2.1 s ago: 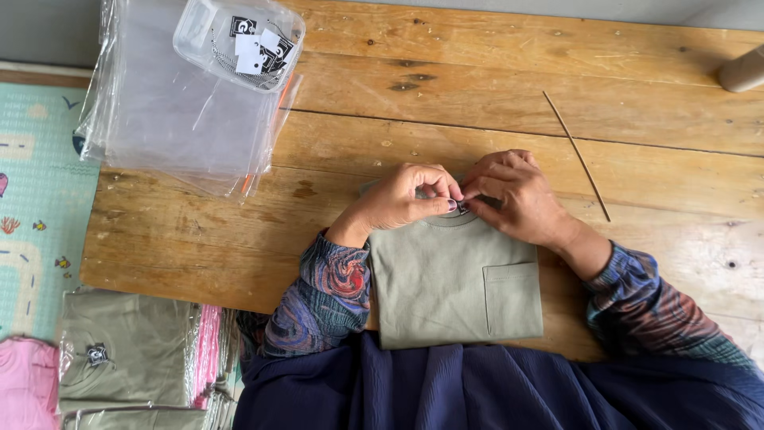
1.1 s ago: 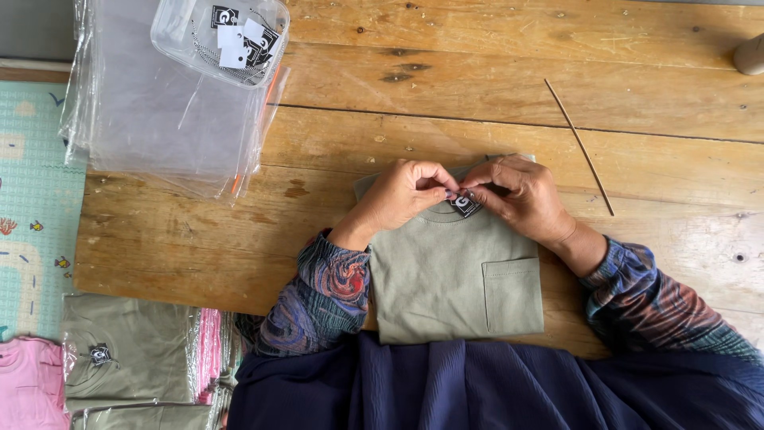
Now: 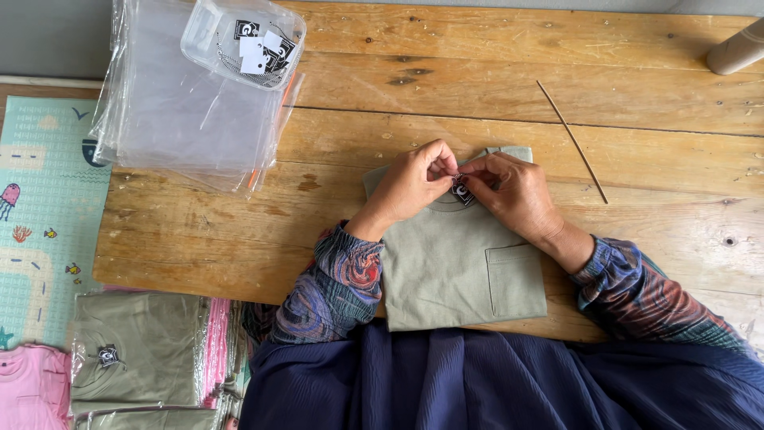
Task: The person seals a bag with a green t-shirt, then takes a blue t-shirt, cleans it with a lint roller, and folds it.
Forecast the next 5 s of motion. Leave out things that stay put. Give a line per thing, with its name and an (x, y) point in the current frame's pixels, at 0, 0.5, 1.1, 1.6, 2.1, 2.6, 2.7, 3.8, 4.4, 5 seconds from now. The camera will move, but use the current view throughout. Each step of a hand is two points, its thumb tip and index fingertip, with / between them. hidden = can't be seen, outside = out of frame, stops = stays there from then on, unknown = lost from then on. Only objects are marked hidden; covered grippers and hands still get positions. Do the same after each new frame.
left hand: (451, 179)/(453, 170) (451, 174)/(451, 172) (460, 182)/(454, 181) (450, 192)/(445, 190) (459, 178)/(464, 165) (466, 183)/(470, 170) (464, 180)/(467, 170) (467, 177)/(465, 175) (458, 177)/(457, 159) (458, 175)/(456, 176)
right hand: (465, 179)/(464, 172) (467, 176)/(466, 177) (468, 176)/(468, 175) (480, 179)/(475, 170) (482, 174)/(471, 176) (468, 171)/(470, 161) (469, 171)/(477, 156) (469, 175)/(475, 168) (473, 171)/(473, 164) (472, 171)/(470, 175)

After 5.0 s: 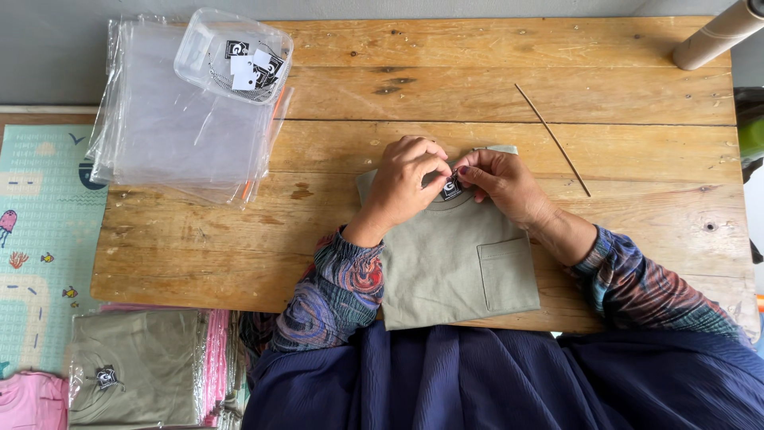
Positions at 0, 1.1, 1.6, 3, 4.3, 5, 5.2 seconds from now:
clear plastic bag: hidden hidden hidden (171, 128) (505, 103) (514, 128) (506, 124)
clear plastic tub of tags: (234, 56) (234, 56) (234, 56) (214, 32) (229, 52) stops
left hand: (445, 175)/(442, 176) (417, 187)/(410, 185) (427, 228)/(412, 189) (217, 148)/(207, 154) (422, 110)/(441, 102) (446, 116)/(447, 129) (447, 114)/(438, 123)
right hand: (458, 170)/(456, 175) (451, 191)/(446, 178) (437, 222)/(447, 209) (257, 67)/(262, 72) (588, 87)/(594, 67) (594, 117)/(592, 113) (584, 119)/(582, 117)

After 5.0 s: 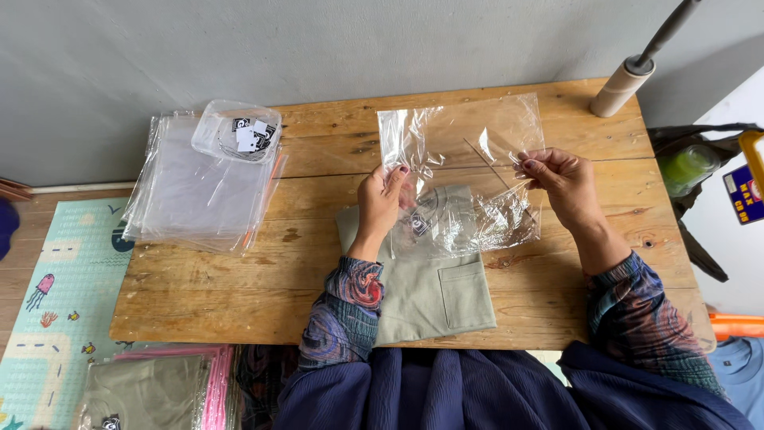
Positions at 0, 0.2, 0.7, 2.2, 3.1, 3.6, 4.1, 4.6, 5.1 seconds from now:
clear plastic bag: (461, 173) (454, 171) (460, 177) (457, 167) (464, 220) (460, 208) (476, 169) (453, 155) (478, 177)
left hand: (402, 168)/(406, 178) (402, 165)/(397, 173) (378, 172)/(406, 164) (391, 181)/(393, 174) (412, 184)/(417, 184) (400, 181)/(388, 182) (406, 187)/(420, 187) (398, 173)/(389, 179) (359, 167)/(370, 153)
right hand: (525, 160)/(524, 158) (518, 163)/(517, 161) (528, 166)/(528, 162) (518, 188)/(514, 183) (515, 177)/(516, 180) (527, 173)/(528, 171) (595, 143)/(543, 140) (538, 164)/(538, 171) (542, 176)/(551, 128)

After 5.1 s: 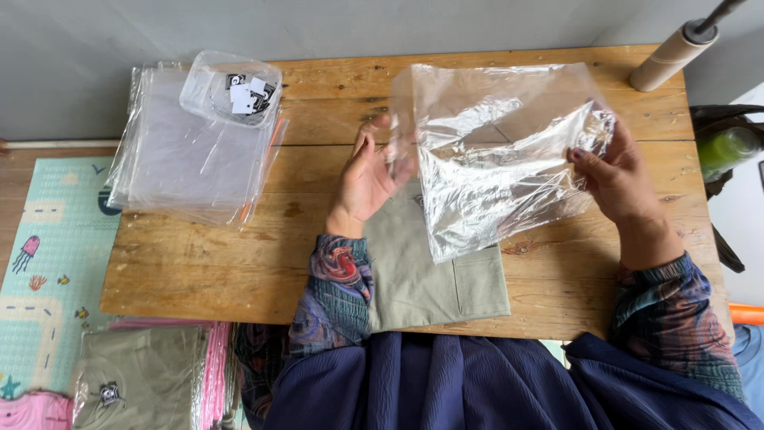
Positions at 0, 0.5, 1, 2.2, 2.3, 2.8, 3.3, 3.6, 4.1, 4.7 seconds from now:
clear plastic bag: (501, 155) (386, 102) (442, 107) (490, 116) (493, 114) (495, 111) (496, 114) (488, 126) (427, 198) (328, 276)
left hand: (373, 140)/(385, 124) (300, 139)/(280, 120) (405, 147)/(356, 107) (412, 165)/(412, 151) (415, 165)/(420, 152) (419, 181)/(424, 146) (417, 192)/(426, 153) (406, 195)/(411, 137) (358, 291)/(354, 208) (317, 343)/(294, 300)
right hand: (576, 158)/(592, 103) (557, 158)/(555, 144) (529, 160)/(512, 166) (583, 145)/(591, 128) (574, 158)/(593, 117) (575, 164)/(595, 115) (580, 178)/(593, 120) (631, 150)/(603, 135) (522, 209)/(514, 144) (430, 268)/(406, 206)

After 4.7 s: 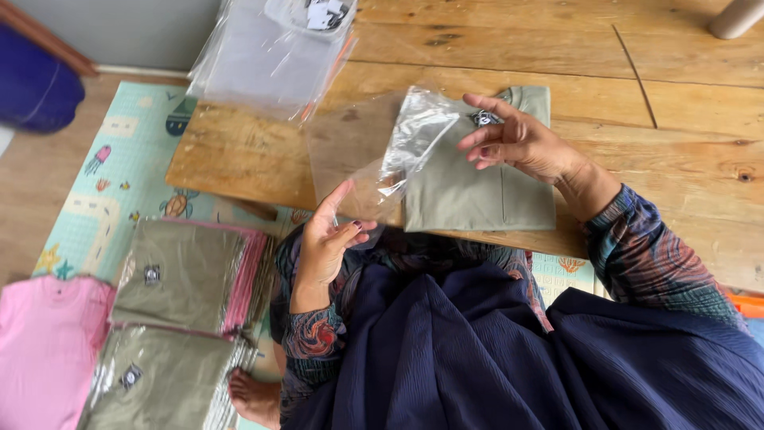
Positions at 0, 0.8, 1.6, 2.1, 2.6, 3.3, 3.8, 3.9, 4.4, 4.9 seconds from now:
folded green t-shirt: (477, 173) (477, 173) (477, 173) (477, 173) (477, 173) (477, 173) (477, 173) (477, 173) (490, 163) (545, 167)
black hang tag with chain: (483, 119) (483, 119) (483, 119) (483, 119) (483, 119) (483, 119) (483, 119) (483, 119) (514, 121) (584, 155)
clear plastic bag: (382, 155) (379, 194) (371, 188) (357, 43) (363, 67) (366, 83) (378, 81) (378, 81) (373, 82) (384, 73)
left hand: (359, 223)/(343, 183) (372, 256)/(334, 210) (354, 233)/(310, 177) (342, 92)/outside (333, 152)/(307, 118) (349, 184)/(342, 157) (358, 192)/(345, 160) (358, 181)/(343, 154) (404, 155)/(400, 147) (404, 138)/(403, 140)
right hand: (482, 158)/(468, 97) (503, 168)/(488, 106) (522, 146)/(513, 79) outside (436, 84)/(440, 41) (435, 96)/(440, 56) (473, 70)/(466, 39) (489, 68)/(484, 43) (535, 140)/(529, 123) (541, 132)/(523, 85)

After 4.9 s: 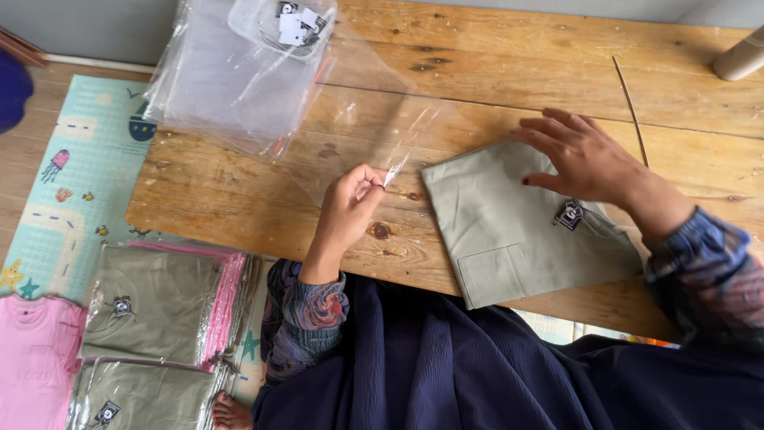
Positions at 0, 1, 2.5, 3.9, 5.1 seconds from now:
folded green t-shirt: (529, 222) (538, 250) (529, 251) (425, 176) (411, 176)
black hang tag with chain: (569, 215) hidden hidden hidden (426, 215)
clear plastic bag: (358, 125) (377, 140) (400, 190) (386, 170) (417, 178)
left hand: (381, 191)/(380, 194) (419, 191)/(414, 193) (469, 257)/(471, 263) (500, 253)/(501, 243) (349, 203)/(329, 172)
right hand: (526, 183)/(509, 131) (563, 273)/(564, 264) (550, 274)/(547, 258) (474, 224)/(462, 201) (465, 250)/(431, 230)

